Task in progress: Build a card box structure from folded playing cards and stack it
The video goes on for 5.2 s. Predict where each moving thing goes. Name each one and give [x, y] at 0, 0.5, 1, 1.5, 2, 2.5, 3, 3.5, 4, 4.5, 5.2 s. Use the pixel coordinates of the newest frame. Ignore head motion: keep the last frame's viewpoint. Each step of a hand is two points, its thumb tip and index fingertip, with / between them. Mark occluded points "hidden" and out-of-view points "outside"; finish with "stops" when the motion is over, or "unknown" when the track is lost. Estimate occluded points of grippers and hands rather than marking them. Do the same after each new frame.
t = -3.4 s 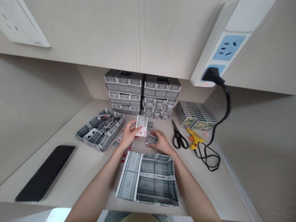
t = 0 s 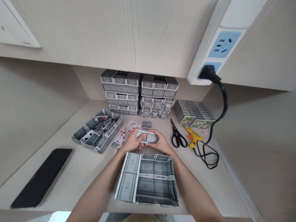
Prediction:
folded playing-card strip: [144, 136] [147, 137] [153, 128] [153, 128] [149, 130] [139, 129] [137, 128] [137, 130] [139, 133] [143, 135] [142, 130]
folded playing card with red pips: hidden hidden [137, 130] [137, 131] [144, 133] [157, 126] [154, 129] [151, 134] [151, 136] hidden hidden
left hand: [147, 135]/[143, 135] [143, 132]/[144, 134] [139, 135]/[135, 125] [139, 133]/[140, 131] [140, 127]/[143, 132] [138, 130]/[138, 128] [135, 128]/[134, 126] [137, 130]/[132, 127] [138, 132]/[133, 128] [143, 134]/[138, 130] [142, 132]/[139, 129]
right hand: [147, 146]/[148, 132] [149, 139]/[148, 134] [157, 130]/[158, 128] [157, 130]/[155, 130] [153, 134]/[152, 133] [158, 130]/[161, 126] [156, 131]/[155, 130] [153, 134]/[153, 135] [153, 136]/[152, 138] [153, 136]/[152, 137] [151, 134]/[152, 126]

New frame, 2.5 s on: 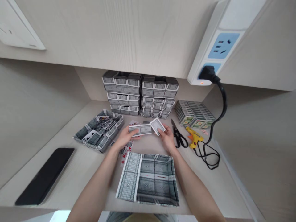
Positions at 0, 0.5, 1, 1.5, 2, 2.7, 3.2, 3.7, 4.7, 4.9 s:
folded playing-card strip: [140, 129] [138, 128] [138, 130] [140, 133] [144, 135] [142, 130] [146, 133] [154, 127] [156, 124] [153, 127]
folded playing card with red pips: [158, 126] [154, 129] [152, 134] [152, 136] hidden hidden hidden hidden hidden hidden
left hand: [139, 130]/[138, 128] [136, 128]/[134, 126] [138, 130]/[133, 127] [139, 132]/[134, 128] [143, 134]/[139, 130] [143, 131]/[139, 129] [146, 134]/[142, 129] [138, 131]/[135, 128] [137, 139]/[134, 130] [138, 139]/[133, 129]
right hand: [159, 130]/[161, 126] [156, 131]/[156, 130] [154, 134]/[153, 135] [153, 136]/[152, 138] [153, 136]/[153, 137] [151, 135]/[152, 126] [152, 133]/[149, 133] [161, 127]/[160, 134] [161, 127]/[160, 130] [161, 128]/[159, 131]

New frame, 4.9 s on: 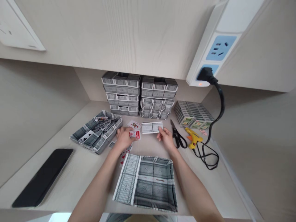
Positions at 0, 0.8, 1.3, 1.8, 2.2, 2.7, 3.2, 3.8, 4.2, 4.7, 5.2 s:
folded playing-card strip: [152, 128] [155, 129] [153, 128] [151, 129] [149, 131] [148, 132] [148, 131] [147, 129] [148, 131] stops
folded playing card with red and yellow picture: [135, 134] [138, 131] [137, 130] [136, 130] [136, 130] [137, 132] [137, 130] [135, 126] [136, 131] [137, 133] [138, 133]
left hand: [137, 139]/[133, 130] [135, 136]/[135, 135] [133, 134]/[133, 134] [133, 134]/[134, 135] [131, 133]/[134, 134] [133, 135]/[136, 136] [136, 134]/[137, 136] [134, 133]/[135, 124] [140, 134]/[139, 130] [144, 136]/[142, 137] [144, 133]/[144, 136]
right hand: [160, 128]/[158, 131] [163, 126]/[162, 130] [159, 129]/[160, 128] [156, 132]/[156, 131] [154, 134]/[153, 135] [153, 136]/[151, 136] [153, 134]/[151, 137] [155, 133]/[153, 136] [155, 134]/[154, 132] [154, 135]/[154, 133] [154, 135]/[153, 134]

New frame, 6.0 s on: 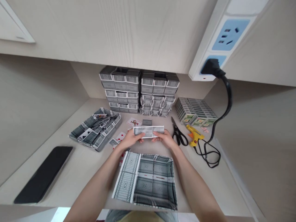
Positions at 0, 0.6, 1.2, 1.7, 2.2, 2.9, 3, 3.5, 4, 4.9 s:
folded playing card with red and yellow picture: [139, 131] [136, 126] [134, 121] [135, 127] [136, 126] [139, 132] [139, 132] [140, 133] [140, 135] [141, 130]
left hand: [146, 135]/[144, 135] [138, 124]/[139, 125] [140, 127]/[139, 125] [141, 129]/[141, 131] [135, 123]/[144, 122] [141, 130]/[145, 130] [142, 131]/[145, 131] [140, 131]/[144, 130] [142, 134]/[143, 133] [142, 130]/[144, 131]

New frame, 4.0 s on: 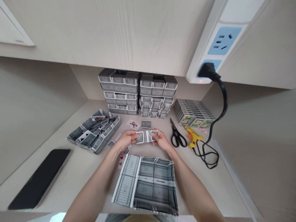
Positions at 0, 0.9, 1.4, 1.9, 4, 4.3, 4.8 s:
folded playing-card strip: [146, 136] [147, 132] [148, 131] [148, 132] [171, 126] [160, 121] [160, 132]
folded playing card with red and yellow picture: [139, 137] [140, 132] [141, 130] [141, 131] hidden hidden hidden
partly covered playing-card box: [146, 183] [146, 183] [146, 183] [146, 183] [152, 161] stops
left hand: [141, 136]/[142, 135] [141, 131]/[144, 133] [141, 130]/[141, 136] [141, 132]/[139, 140] [144, 146]/[144, 137] [144, 133]/[139, 118] [150, 136]/[153, 121]
right hand: [151, 133]/[152, 136] [152, 132]/[152, 134] [153, 131]/[153, 133] [153, 131]/[153, 133] [175, 124]/[169, 121] [169, 128]/[165, 118] [168, 145]/[166, 126]

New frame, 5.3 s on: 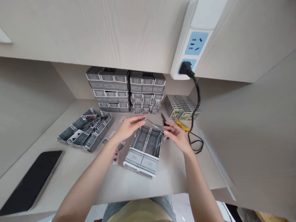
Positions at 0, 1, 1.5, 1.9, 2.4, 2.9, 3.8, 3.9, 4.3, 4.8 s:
folded playing-card strip: [155, 125] [153, 128] [151, 129] [150, 130] [149, 129] [145, 128] [147, 132] [147, 131] [141, 130] [152, 126]
partly covered playing-card box: [143, 151] [143, 151] [143, 151] [144, 152] [143, 152] [145, 153] [146, 155] [146, 155] [149, 157] [162, 158]
left hand: [146, 122]/[148, 118] [142, 126]/[143, 120] [139, 129]/[141, 122] [136, 130]/[140, 122] [136, 127]/[139, 121] [135, 132]/[140, 121] [134, 137]/[136, 128] [135, 138]/[137, 129] [137, 143]/[138, 130] [151, 148]/[147, 132]
right hand: [166, 133]/[166, 123] [162, 136]/[165, 126] [159, 138]/[162, 127] [158, 138]/[159, 129] [158, 137]/[157, 128] [156, 138]/[155, 129] [155, 138]/[154, 129] [152, 136]/[151, 125] [133, 137]/[131, 126] [148, 129]/[147, 121]

